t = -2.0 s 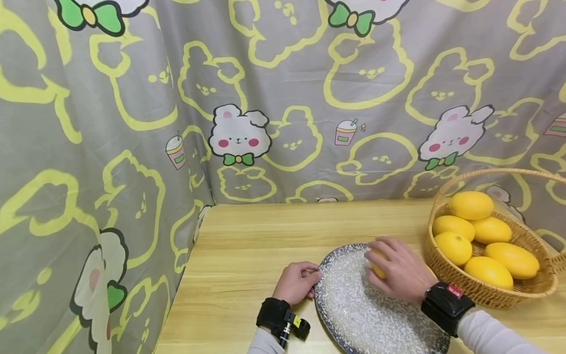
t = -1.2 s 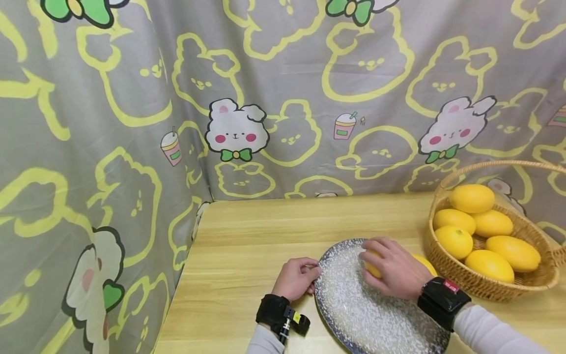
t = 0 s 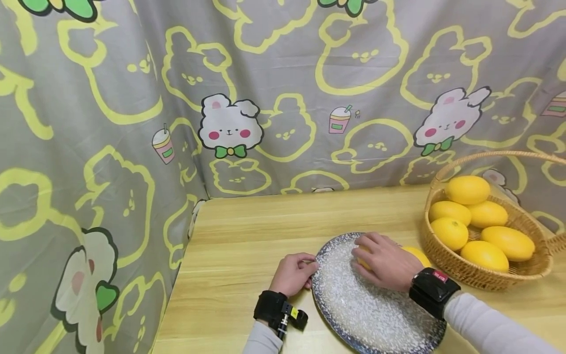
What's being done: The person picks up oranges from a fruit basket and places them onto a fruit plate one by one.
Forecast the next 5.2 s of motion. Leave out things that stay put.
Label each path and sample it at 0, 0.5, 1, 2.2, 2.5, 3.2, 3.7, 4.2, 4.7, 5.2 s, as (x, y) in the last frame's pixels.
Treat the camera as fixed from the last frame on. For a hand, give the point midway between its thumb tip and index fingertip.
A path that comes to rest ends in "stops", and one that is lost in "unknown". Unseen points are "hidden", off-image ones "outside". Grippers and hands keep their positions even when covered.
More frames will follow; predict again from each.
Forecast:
right hand: (361, 263) (362, 260) (362, 259) (365, 252) (366, 253) (370, 251) (373, 251) (379, 248) (388, 246) (398, 244)

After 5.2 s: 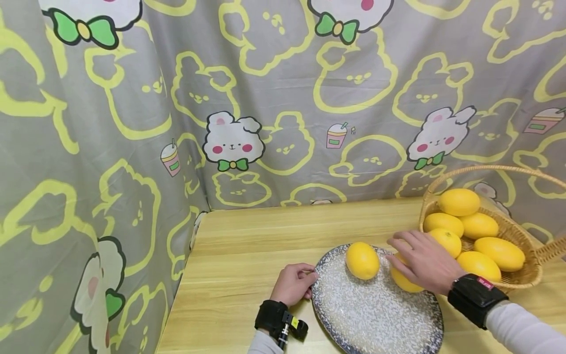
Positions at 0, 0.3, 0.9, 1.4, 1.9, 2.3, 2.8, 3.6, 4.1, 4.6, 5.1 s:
right hand: (394, 252) (398, 250) (408, 248) (417, 247) (425, 246) (435, 242) (446, 241) (455, 244) (453, 244) (449, 241) (447, 240)

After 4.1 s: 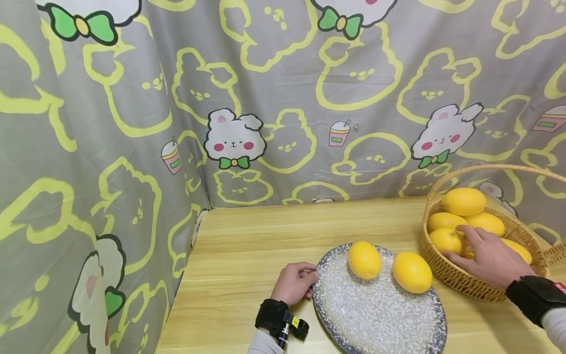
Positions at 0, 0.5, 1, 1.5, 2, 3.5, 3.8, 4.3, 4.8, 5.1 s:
right hand: (457, 245) (453, 241) (451, 240) (447, 242) (443, 242) (442, 243) (443, 245) (440, 245) (446, 243) (450, 240)

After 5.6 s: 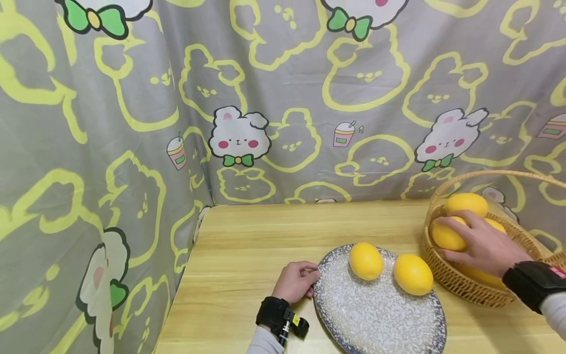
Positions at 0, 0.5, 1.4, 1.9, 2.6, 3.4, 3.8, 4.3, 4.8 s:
yellow-orange citrus fruit: (450, 233) (439, 235) (414, 249) (407, 257) (399, 273) (391, 282) (390, 284) stops
right hand: (448, 241) (435, 241) (409, 254) (402, 262) (396, 272) (389, 280) (387, 280) (386, 286) (384, 286)

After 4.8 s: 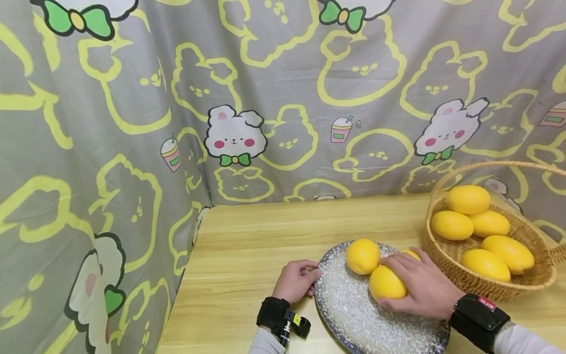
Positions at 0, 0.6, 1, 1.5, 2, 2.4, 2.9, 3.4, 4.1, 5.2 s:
right hand: (385, 283) (385, 282) (385, 283) (386, 283) (387, 282) (391, 279) (400, 273) (425, 260) (456, 251) (463, 258)

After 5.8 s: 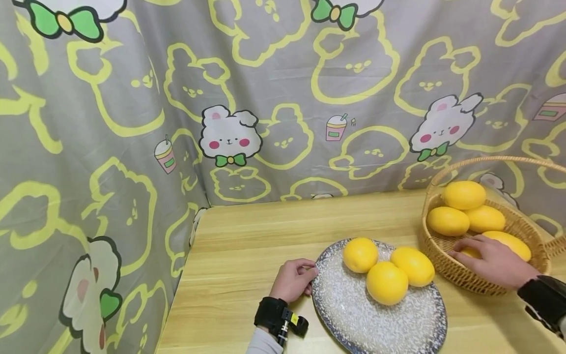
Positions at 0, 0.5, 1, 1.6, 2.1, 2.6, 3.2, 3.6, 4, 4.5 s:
right hand: (458, 254) (461, 256) (461, 254) (460, 253) (459, 252) (458, 249) (461, 244) (465, 240) (467, 241) (469, 242)

